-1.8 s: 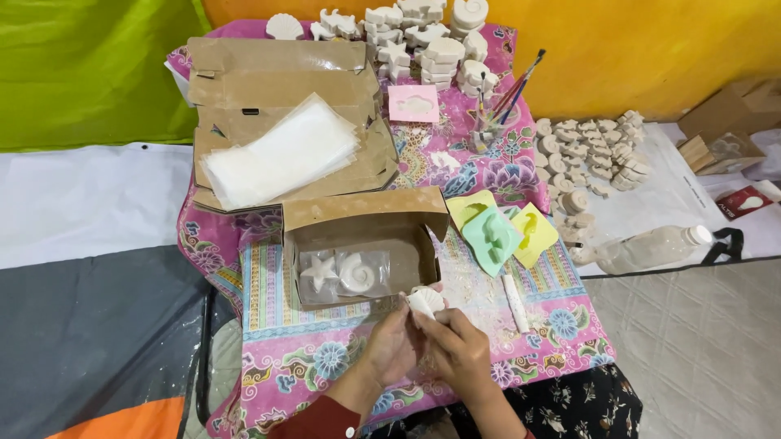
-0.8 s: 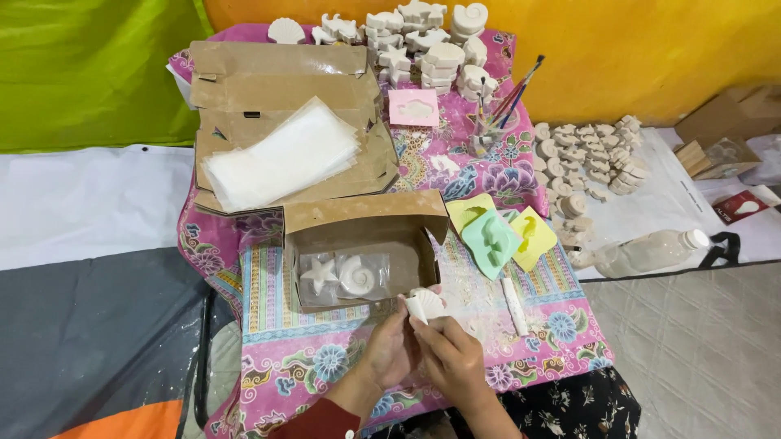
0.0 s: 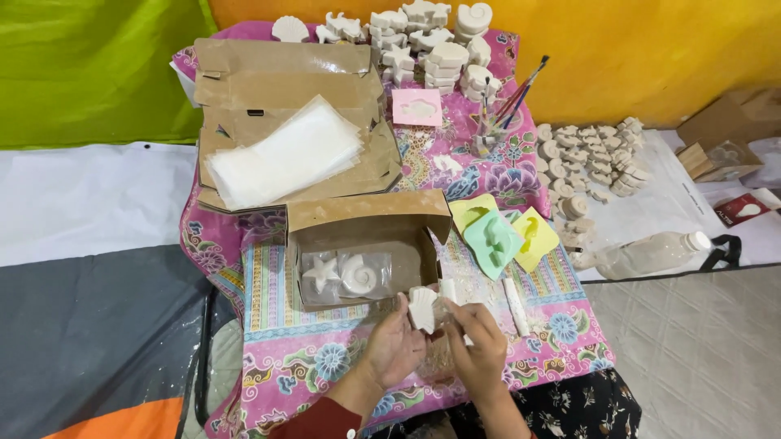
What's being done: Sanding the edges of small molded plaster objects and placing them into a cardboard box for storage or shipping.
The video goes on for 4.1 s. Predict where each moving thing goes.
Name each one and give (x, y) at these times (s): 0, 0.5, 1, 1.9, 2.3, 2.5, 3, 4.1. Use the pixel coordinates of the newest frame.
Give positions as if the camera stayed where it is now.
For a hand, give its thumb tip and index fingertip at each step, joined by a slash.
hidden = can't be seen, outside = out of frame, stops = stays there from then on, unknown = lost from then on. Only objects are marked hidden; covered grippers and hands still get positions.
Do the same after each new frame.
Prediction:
white rolled sanding stick: (455, 306) (455, 310) (433, 319) (468, 298) (465, 300) (436, 314) (449, 303) (452, 297)
left hand: (402, 294)/(438, 301) (399, 294)/(435, 300) (397, 293)/(435, 287) (445, 329)/(439, 308) (443, 329)/(445, 308) (440, 324)/(438, 319) (436, 319)/(429, 304) (424, 314)/(409, 301)
right hand: (442, 322)/(443, 306) (444, 323)/(444, 308) (431, 335)/(429, 317) (460, 315)/(459, 296) (459, 315)/(457, 298) (430, 327)/(427, 308) (446, 317)/(443, 300) (449, 306)/(447, 290)

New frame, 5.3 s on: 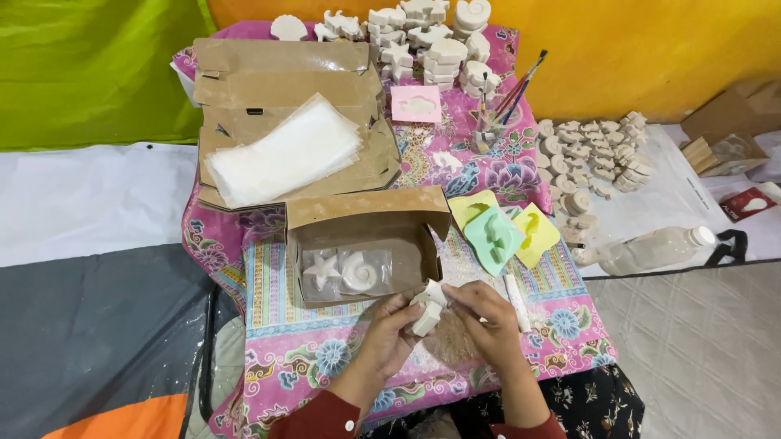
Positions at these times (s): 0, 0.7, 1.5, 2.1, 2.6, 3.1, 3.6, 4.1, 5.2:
white plaster scallop shell: (425, 315) (423, 311) (426, 314) (417, 305) (410, 308) (413, 308) (416, 307) (419, 306) (439, 302)
white rolled sanding stick: (449, 301) (445, 302) (458, 305) (451, 307) (429, 306) (432, 305) (444, 296) (469, 301) (470, 307)
left hand: (423, 308)/(423, 293) (420, 305)/(422, 290) (421, 304)/(424, 293) (414, 298)/(427, 295) (400, 286)/(431, 289) (400, 285)/(436, 290) (402, 287)/(434, 290) (409, 288)/(437, 297) (444, 309)/(434, 300)
right hand: (452, 308)/(448, 287) (448, 311)/(446, 294) (455, 318)/(455, 302) (453, 319)/(457, 297) (425, 318)/(429, 297) (426, 315)/(432, 311) (439, 304)/(444, 300) (472, 310)/(473, 302) (348, 115)/(353, 119)

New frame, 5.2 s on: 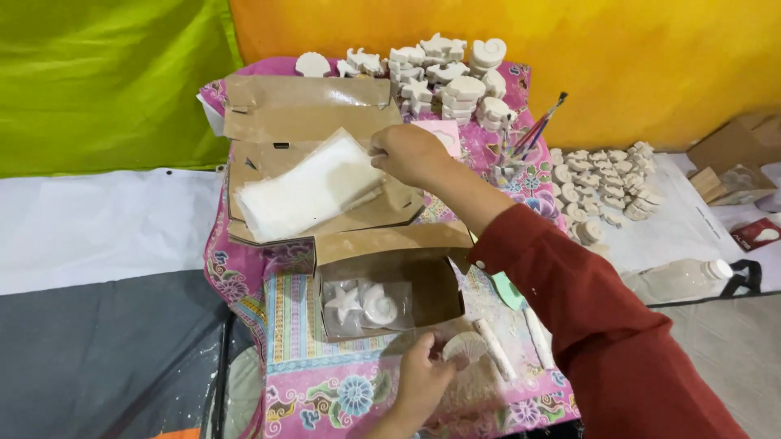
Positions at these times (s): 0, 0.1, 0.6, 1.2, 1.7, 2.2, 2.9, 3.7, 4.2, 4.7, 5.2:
white plaster scallop shell: (465, 351) (462, 351) (462, 357) (471, 359) (491, 393) (474, 370) (499, 406) (473, 430) (487, 396) (486, 392) (472, 396)
clear plastic bag: (312, 187) (310, 191) (316, 194) (429, 191) (505, 323) (483, 334) (467, 348) (464, 370) (456, 373) (464, 371) (464, 361)
left hand: (471, 359)/(458, 348) (469, 359)/(459, 345) (466, 363)/(462, 349) (467, 363)/(467, 349) (479, 395)/(480, 375) (469, 374)/(472, 355) (457, 375)/(468, 362) (444, 380)/(435, 364) (447, 393)/(440, 347) (441, 380)/(430, 361) (447, 378)/(431, 369)
right hand: (377, 163)/(383, 167) (371, 156)/(379, 161) (376, 165)/(375, 162) (496, 170)/(496, 169) (573, 351)/(580, 346) (549, 392)/(563, 373) (510, 412)/(506, 393) (479, 433)/(470, 421) (487, 405)/(482, 383) (493, 402)/(490, 382) (481, 403)/(482, 386)

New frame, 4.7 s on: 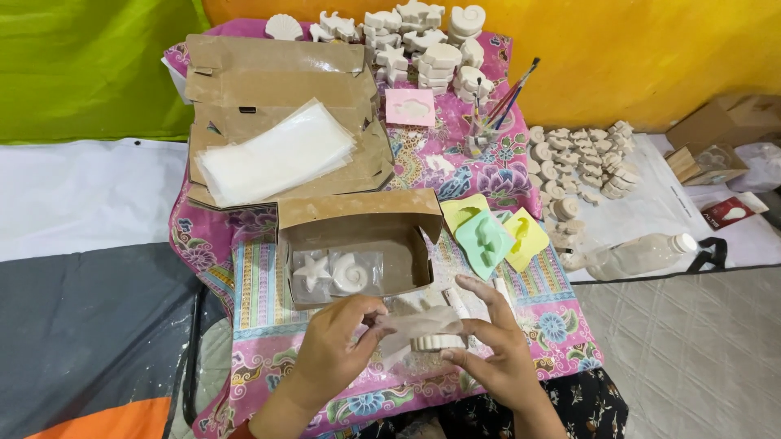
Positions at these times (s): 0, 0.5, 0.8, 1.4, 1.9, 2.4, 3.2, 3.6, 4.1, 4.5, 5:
white plaster scallop shell: (438, 343) (424, 346) (437, 337) (433, 352) (462, 355) (438, 317) hidden hidden hidden hidden (428, 299)
clear plastic bag: (419, 324) (418, 314) (419, 321) (417, 318) (424, 325) (426, 341) (437, 320) (427, 292) (424, 280) (444, 275) (457, 275)
left hand: (395, 333)/(384, 314) (400, 330)/(385, 322) (396, 344)/(405, 334) (389, 320)/(393, 312) (401, 316)/(409, 308) (408, 326)/(417, 330) (431, 320)/(439, 313) (452, 263)/(480, 260) (452, 246)/(477, 242) (455, 245)/(477, 238) (475, 253)/(491, 238)
right hand: (444, 352)/(443, 334) (432, 352)/(433, 336) (434, 349)/(438, 327) (433, 357)/(432, 339) (471, 372)/(476, 344) (450, 333)/(460, 315) (450, 317)/(443, 314) (467, 280)/(475, 283) (472, 267)/(476, 275) (482, 256)/(479, 253) (438, 306)/(448, 320)

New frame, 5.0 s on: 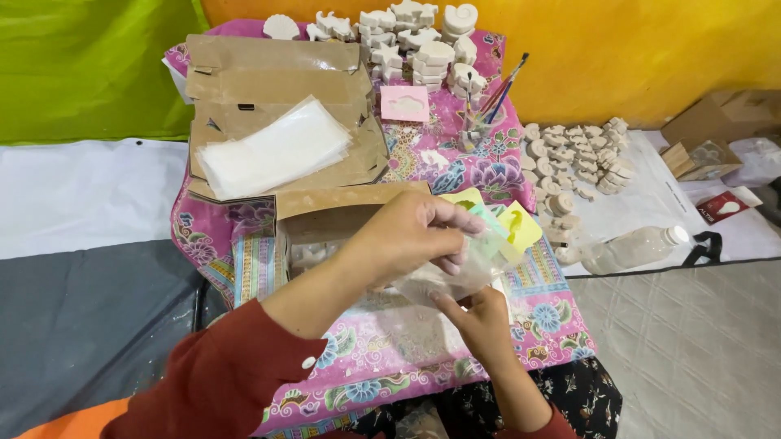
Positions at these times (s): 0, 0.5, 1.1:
white plaster scallop shell: (421, 288) (416, 300) (401, 313)
clear plastic bag: (449, 263) (464, 287) (440, 307)
left hand: (464, 240)/(480, 226) (412, 305)/(421, 300) (391, 314)/(391, 322)
right hand: (432, 296)/(442, 310) (432, 312)/(428, 304) (489, 320)/(474, 320)

